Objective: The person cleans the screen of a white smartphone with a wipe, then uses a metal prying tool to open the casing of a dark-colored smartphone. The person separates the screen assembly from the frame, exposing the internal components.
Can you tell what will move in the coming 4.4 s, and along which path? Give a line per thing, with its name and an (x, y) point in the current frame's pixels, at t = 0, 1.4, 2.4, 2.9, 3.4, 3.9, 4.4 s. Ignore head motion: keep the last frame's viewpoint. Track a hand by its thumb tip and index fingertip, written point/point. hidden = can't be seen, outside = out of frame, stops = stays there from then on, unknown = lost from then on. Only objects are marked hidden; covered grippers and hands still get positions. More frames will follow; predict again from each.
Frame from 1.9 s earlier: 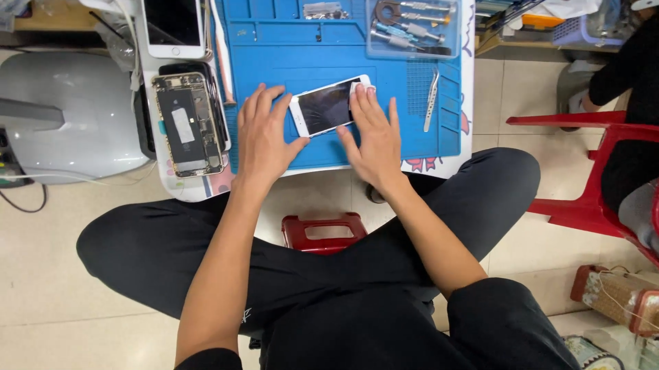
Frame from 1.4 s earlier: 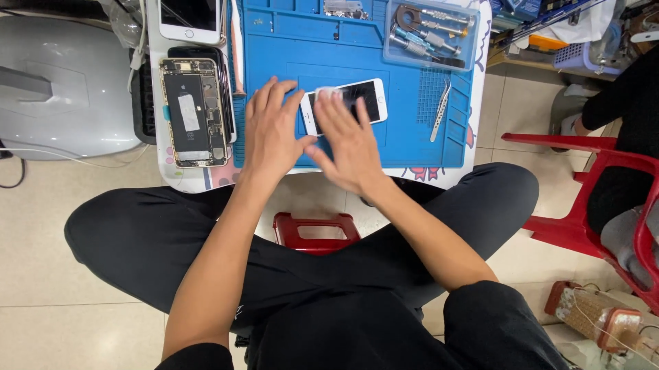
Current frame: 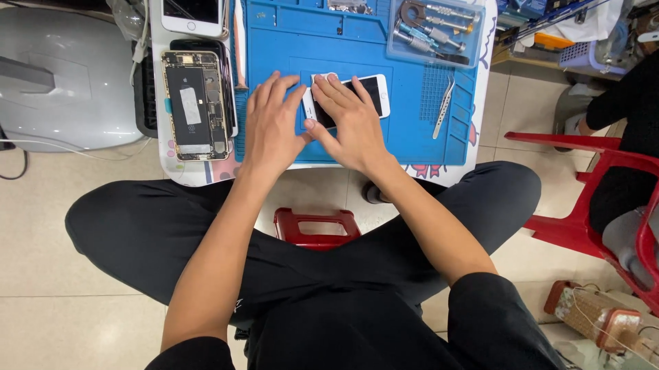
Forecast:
small white wipe: (322, 80) (358, 71) (350, 99) (356, 71) (319, 105) (385, 66) (367, 79)
right hand: (302, 125)/(310, 89) (328, 113)/(339, 78) (325, 141)/(338, 101) (316, 136)/(334, 81) (303, 160)/(304, 109) (348, 109)/(362, 70) (331, 132)/(344, 89)

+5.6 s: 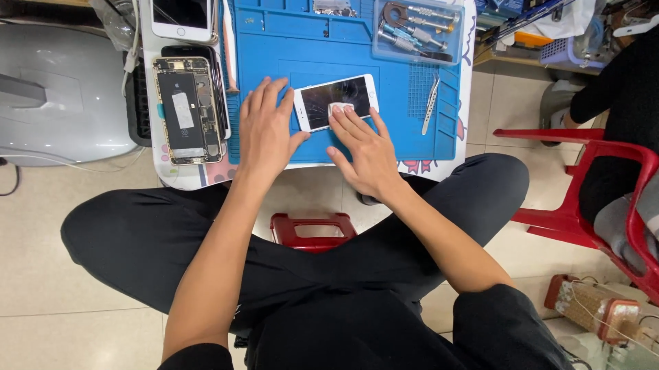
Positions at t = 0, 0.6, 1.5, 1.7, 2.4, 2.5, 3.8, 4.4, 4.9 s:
white smartphone with cracked screen: (336, 102) (332, 103) (335, 104) (337, 105) (342, 105) (342, 106) hidden (186, 7) (186, 7)
small white wipe: (341, 109) (370, 82) (370, 108) (406, 82) (459, 44) stops
opened phone chassis with exposed battery: (188, 110) (188, 110) (188, 110) (188, 110) (188, 110) (188, 110) (180, 111) (173, 113) (183, 111)
dark smartphone: hidden hidden hidden hidden hidden hidden (191, 71) (211, 92) (252, 120)
left hand: (306, 135)/(293, 95) (306, 135)/(293, 93) (306, 135)/(293, 93) (308, 137)/(303, 82) (317, 134)/(322, 79) (317, 134)/(324, 78) (214, 134)/(150, 84) (202, 126)/(143, 90) (215, 126)/(162, 92)
right hand: (324, 144)/(327, 114) (342, 114)/(351, 85) (363, 130)/(359, 110) (417, 91)/(406, 82) (370, 116)/(373, 55) (354, 132)/(352, 66) unknown

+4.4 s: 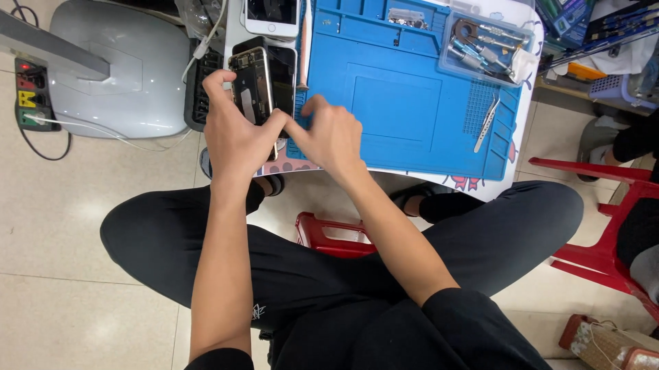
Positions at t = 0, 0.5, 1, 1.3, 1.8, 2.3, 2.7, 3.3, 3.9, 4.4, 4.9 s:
opened phone chassis with exposed battery: (253, 98) (262, 97) (281, 86) (283, 91) stops
dark smartphone: (282, 82) (320, 114) (446, 107) (457, 96) (439, 95) (420, 107) (421, 104) (424, 106) (427, 108) (428, 108) (433, 110)
curved metal tweezers: (486, 123) (486, 123) (487, 124) (488, 124) (489, 124) (463, 109) (457, 113) (459, 126) (465, 129) (465, 131) (466, 125)
left hand: (276, 114)/(229, 73) (286, 115)/(246, 76) (318, 103)/(270, 46) (423, 137)/(446, 79) (445, 117)/(457, 73) (431, 124)/(430, 94) (434, 120)/(432, 94) (434, 127)/(435, 105) (438, 127)/(440, 105) (440, 123)/(441, 103) (440, 126)/(445, 106)
right hand: (279, 117)/(304, 120) (332, 124)/(352, 140) (460, 102)/(473, 99) (478, 83)/(473, 82) (508, 85)/(512, 103) (466, 104)/(477, 103) (483, 98)/(449, 100) (466, 109)/(447, 105) (471, 110)/(456, 108) (471, 110)/(458, 105) (468, 117)/(455, 120)

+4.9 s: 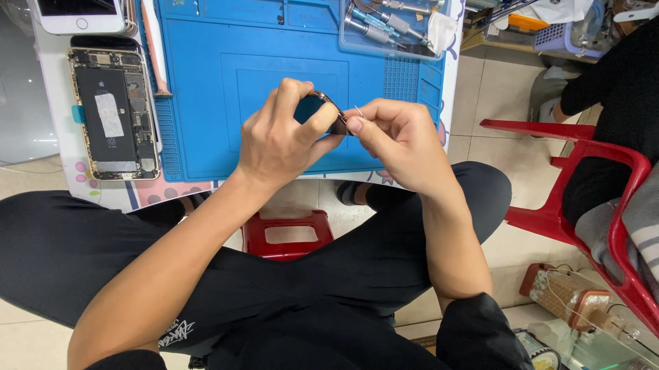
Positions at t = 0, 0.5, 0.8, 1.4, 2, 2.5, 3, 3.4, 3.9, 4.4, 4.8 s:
dark smartphone: (322, 113) (326, 113) (325, 111) (332, 119) (323, 123) (321, 118) (314, 113) (311, 111) (311, 113) (304, 105) (303, 109)
curved metal tweezers: (369, 123) (375, 128) (373, 126) (377, 126) (363, 128) (368, 132) (359, 135) (356, 126) (356, 133) (354, 132) (345, 143)
left hand: (341, 126)/(328, 111) (345, 122)/(329, 104) (334, 105)/(322, 100) (346, 127)/(340, 115) (339, 121)/(327, 115) (338, 115)/(328, 115) (345, 115)/(324, 114) (336, 106)/(321, 104) (323, 110)/(317, 109) (321, 110)/(309, 103) (319, 103)/(300, 103)
right hand: (353, 124)/(341, 129) (354, 119)/(345, 122) (350, 117)/(343, 124) (360, 127)/(358, 132) (345, 127)/(348, 136) (350, 127)/(340, 106) (341, 116)/(320, 102) (336, 116)/(325, 100) (336, 126)/(322, 100) (336, 127)/(337, 103) (328, 120)/(314, 119)

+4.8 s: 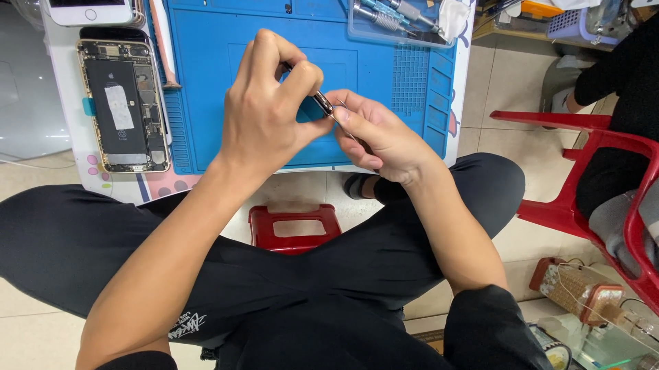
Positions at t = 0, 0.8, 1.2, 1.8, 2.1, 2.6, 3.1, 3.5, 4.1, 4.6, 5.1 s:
dark smartphone: (310, 97) (304, 93) (304, 97) (309, 78) (308, 68) (312, 62) (304, 70) (305, 74) (312, 88) (322, 100) (325, 103)
curved metal tweezers: (353, 132) (347, 111) (338, 115) (374, 110) (366, 105) (359, 102) (344, 119) (346, 119) (382, 111) (374, 114) (373, 115)
left hand: (326, 90)/(307, 89) (328, 86)/(297, 85) (328, 89)/(293, 89) (343, 100)/(291, 43) (338, 89)/(291, 35) (334, 93)/(301, 33) (325, 104)/(285, 47) (326, 107)/(288, 50) (342, 115)/(290, 67) (336, 107)/(297, 78) (336, 103)/(300, 80)
right hand: (335, 107)/(322, 108) (328, 105)/(351, 125) (328, 106)/(347, 133) (350, 104)/(355, 90) (345, 97)/(345, 91) (339, 98)/(337, 97) (333, 110)/(328, 113) (333, 114)/(327, 117) (374, 111)/(372, 100) (362, 109)/(362, 103) (363, 111)/(362, 106)

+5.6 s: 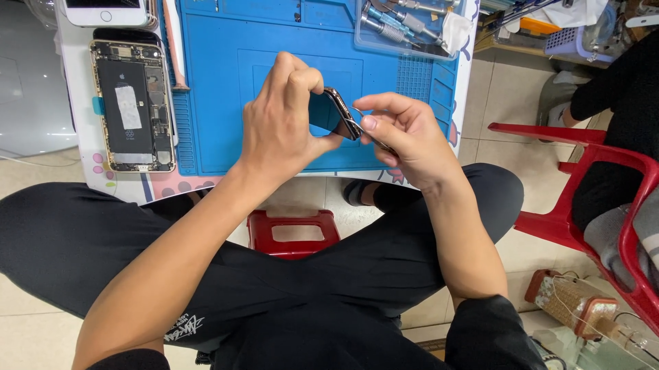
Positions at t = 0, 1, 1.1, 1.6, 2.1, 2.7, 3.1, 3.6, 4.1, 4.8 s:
dark smartphone: (333, 114) (348, 126) (348, 130) (346, 130) (327, 106) (323, 102) (314, 105) (316, 109) (323, 106) (331, 104)
curved metal tweezers: (371, 134) (379, 119) (376, 123) (375, 134) (405, 92) (376, 109) (364, 128) (361, 135) (377, 110) (418, 98)
left hand: (344, 120)/(314, 87) (340, 125)/(331, 102) (340, 127)/(332, 103) (338, 127)/(331, 105) (335, 132)/(311, 78) (326, 118)/(336, 93) (320, 122)/(324, 97) (316, 125)/(316, 104) (318, 137)/(313, 77) (313, 129)/(334, 76)
right hand: (364, 120)/(355, 107) (371, 116)/(371, 109) (369, 117)/(369, 106) (364, 117)/(357, 99) (390, 89)/(374, 92) (350, 105)/(349, 125) (344, 122)/(332, 115) (344, 129)/(333, 120) (361, 113)/(348, 121) (409, 98)/(405, 82)

